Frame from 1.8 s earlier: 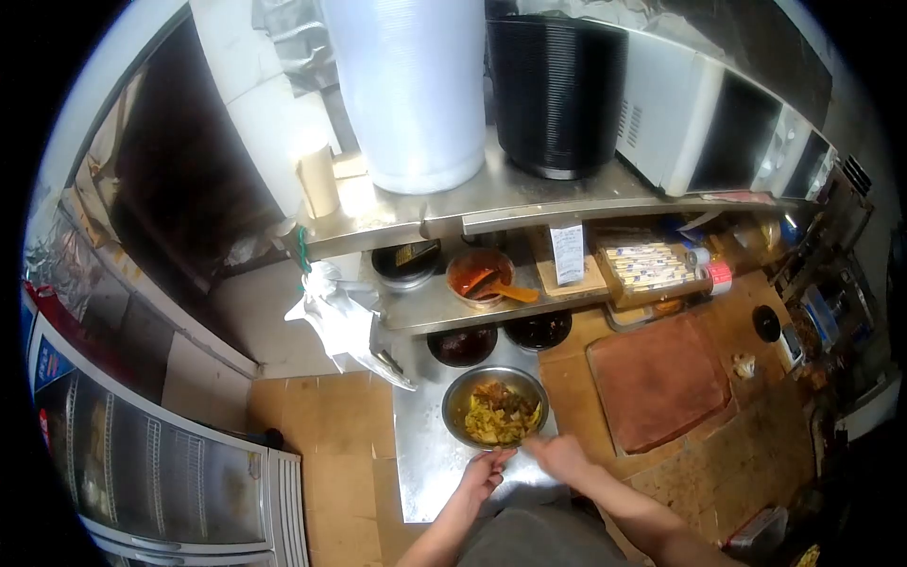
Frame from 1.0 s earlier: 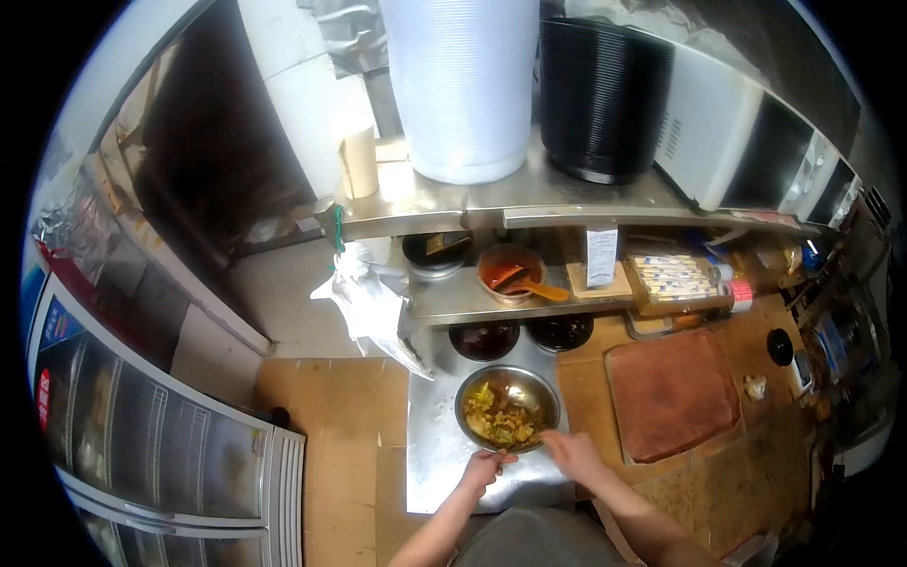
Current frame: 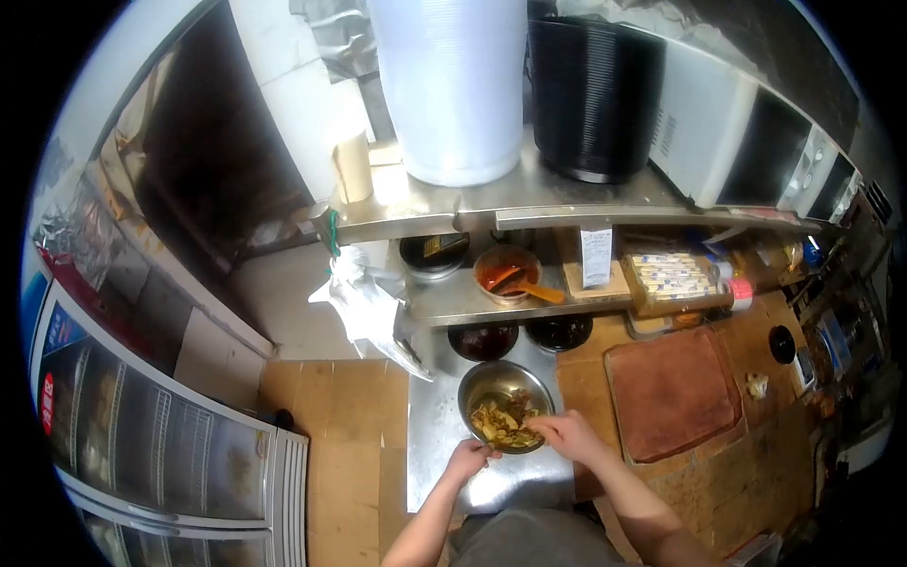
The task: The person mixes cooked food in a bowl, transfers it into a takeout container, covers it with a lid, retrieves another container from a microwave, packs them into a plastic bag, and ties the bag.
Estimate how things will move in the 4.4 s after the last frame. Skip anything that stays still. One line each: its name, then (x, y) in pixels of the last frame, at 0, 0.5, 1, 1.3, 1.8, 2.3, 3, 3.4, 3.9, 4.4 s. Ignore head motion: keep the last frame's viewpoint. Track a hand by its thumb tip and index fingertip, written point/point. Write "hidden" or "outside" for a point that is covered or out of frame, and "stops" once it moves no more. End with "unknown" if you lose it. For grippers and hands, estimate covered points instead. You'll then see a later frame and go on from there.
steel mixing bowl: (505, 407) (508, 403) (509, 401) (510, 410) (506, 417) (509, 408) (523, 409) (534, 433) (530, 438) (494, 421)
metal ladle: (519, 428) (525, 437) (518, 438) (529, 427) (531, 407) (509, 446) (554, 443) (567, 416) (543, 447) (530, 439)
left hand: (491, 446)/(496, 450) (508, 444)/(514, 446) (509, 441)/(518, 444) (506, 454)/(512, 455) (492, 459)/(498, 464) (497, 450)/(504, 452) (531, 448)/(540, 448) (539, 480)/(543, 481) (533, 486)/(528, 487) (482, 464)/(487, 469)
right hand: (538, 429)/(528, 422) (549, 443)/(542, 435) (550, 455)/(543, 446) (542, 437)/(539, 431) (551, 419)/(546, 413) (540, 463)/(528, 456) (581, 467)/(573, 459) (590, 423)/(583, 419) (568, 453)/(556, 451) (544, 454)/(538, 444)

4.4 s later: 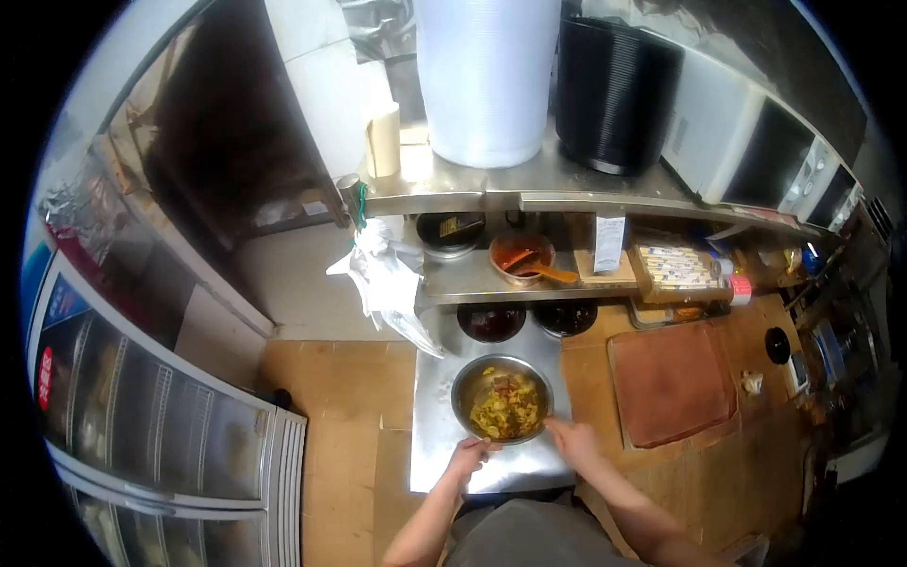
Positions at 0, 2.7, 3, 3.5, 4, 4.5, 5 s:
steel mixing bowl: (502, 400) (460, 426) (454, 427) (436, 456) (497, 437) (518, 407) (520, 395)
metal ladle: (537, 418) hidden (499, 472) (499, 472) (562, 451) (560, 412) (535, 444)
black takeout container: hidden (612, 12) (633, 43) (548, 419) (598, 425) stops
left hand: (489, 442)/(493, 447) (436, 457)/(446, 462) (431, 460)/(441, 464) (434, 504)/(439, 502) (502, 492)/(506, 491) (505, 464)/(509, 460) (493, 441)/(497, 444)
right hand: (552, 431)/(547, 421) (655, 27)/(651, 20) (687, 143)/(674, 128) (556, 448)/(551, 442) (582, 452)/(583, 471) (590, 434)/(590, 449) (564, 464)/(567, 469)

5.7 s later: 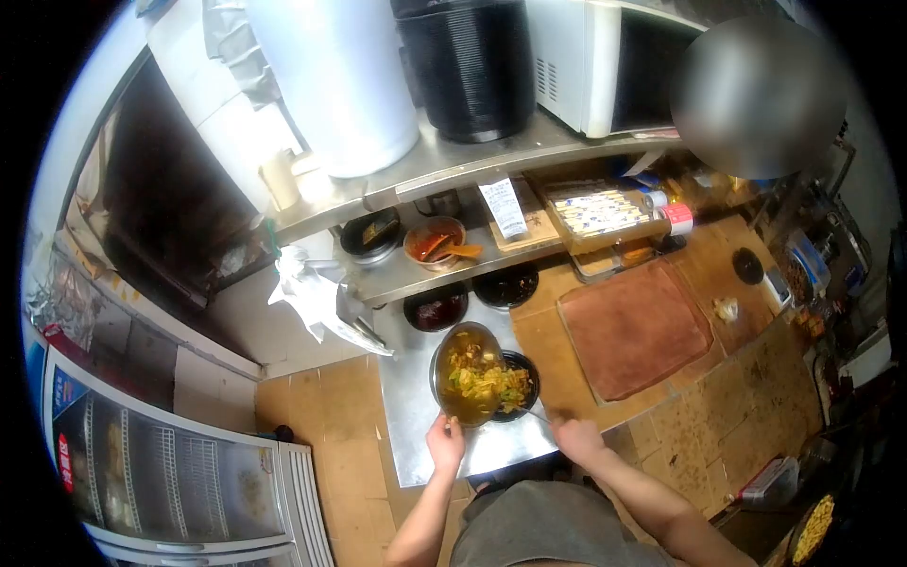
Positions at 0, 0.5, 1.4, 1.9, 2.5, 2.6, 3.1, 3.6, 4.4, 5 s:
steel mixing bowl: (468, 374) (460, 378) (446, 379) (467, 375) (457, 363) (458, 360) (474, 361) stops
metal ladle: (527, 412) (495, 414) (515, 405) (508, 379) (530, 394) (523, 388) (499, 383) (507, 399) (522, 395) (518, 397)
left hand: (454, 420)/(455, 419) (451, 428)/(452, 425) (434, 431)/(434, 423) (450, 427)/(451, 424) (445, 415)/(445, 406) (445, 414)/(445, 405) (453, 413)/(454, 408) (451, 412)/(451, 405) (450, 406)/(450, 404) (441, 407)/(441, 406)
right hand: (559, 432)/(563, 432) (530, 431)/(538, 434) (552, 422)/(557, 429) (539, 396)/(542, 407) (556, 415)/(556, 429) (553, 412)/(552, 427) (535, 406)/(536, 419) (541, 418)/(543, 426) (553, 418)/(556, 431) (547, 420)/(550, 431)

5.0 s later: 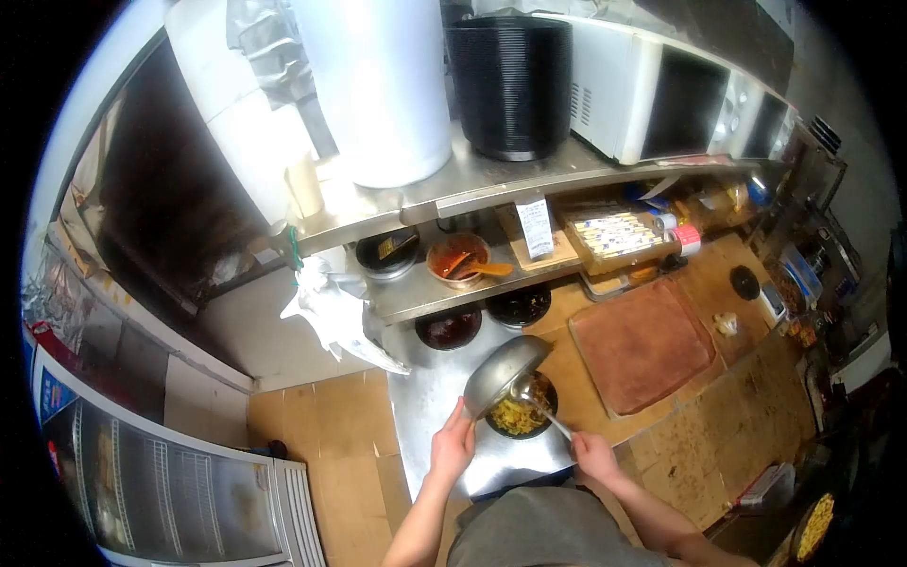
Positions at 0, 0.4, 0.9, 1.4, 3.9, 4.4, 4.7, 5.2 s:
steel mixing bowl: (505, 374) (487, 378) (465, 371) (453, 380) hidden hidden hidden hidden
clear plastic lid: hidden hidden hidden hidden outside outside (353, 11) (376, 130)
left hand: (470, 426)/(470, 425) (450, 426)/(450, 424) (451, 427)/(455, 427) (448, 436)/(453, 440) unknown

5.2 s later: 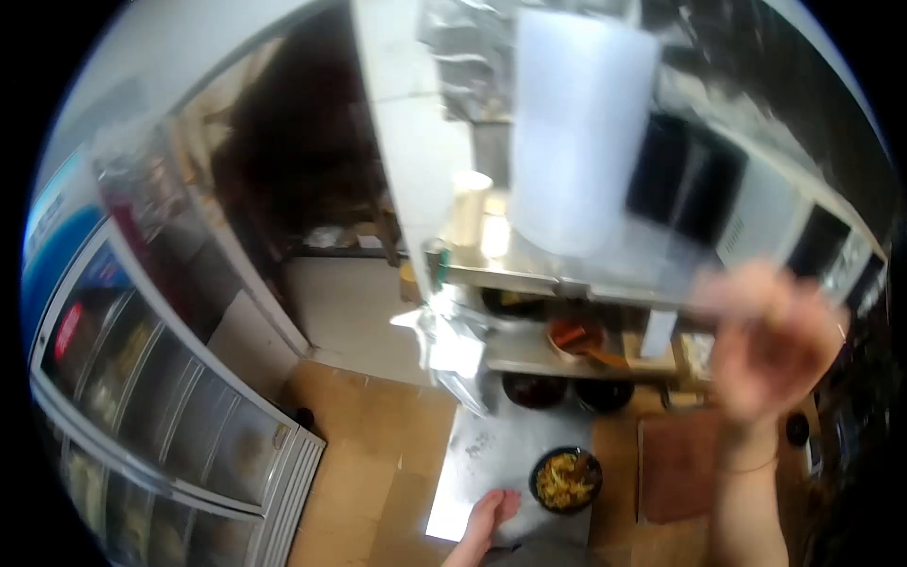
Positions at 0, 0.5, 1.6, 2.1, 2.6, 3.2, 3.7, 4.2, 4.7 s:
clear plastic lid: (659, 265) (589, 453) (579, 456) (579, 456) (577, 454) (571, 455) (561, 462) stops
left hand: (495, 491)/(510, 490) (559, 464)/(558, 457) (582, 468)/(583, 449) (579, 471)/(579, 453) (577, 468)/(579, 451) (563, 471)/(566, 453) (549, 479)/(554, 458) (557, 488)/(555, 456) (552, 500)/(553, 459)
right hand: (708, 316)/(712, 297) (606, 453)/(616, 441) (586, 471)/(591, 453) (582, 476)/(585, 457) (577, 479)/(581, 459) (568, 482)/(572, 461) (560, 485)/(567, 462) (560, 489)/(567, 463) (562, 474)/(567, 448)

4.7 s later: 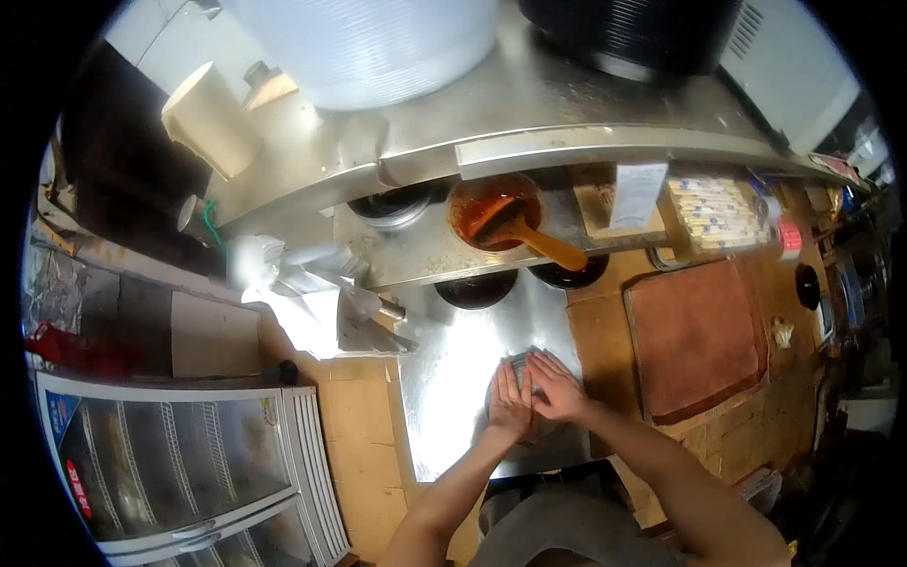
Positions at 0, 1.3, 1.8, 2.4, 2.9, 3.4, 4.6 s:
clear plastic lid: (524, 387) (535, 400) (520, 407) stops
white plastic bag: hidden hidden hidden (330, 346) (340, 339) (494, 493) (580, 441)
left hand: (535, 419)/(523, 370) (529, 439)/(519, 383) (483, 472)/(474, 453) (419, 502)/(415, 494) (426, 498)/(419, 485) (462, 480)/(451, 445) (540, 447)/(535, 448)

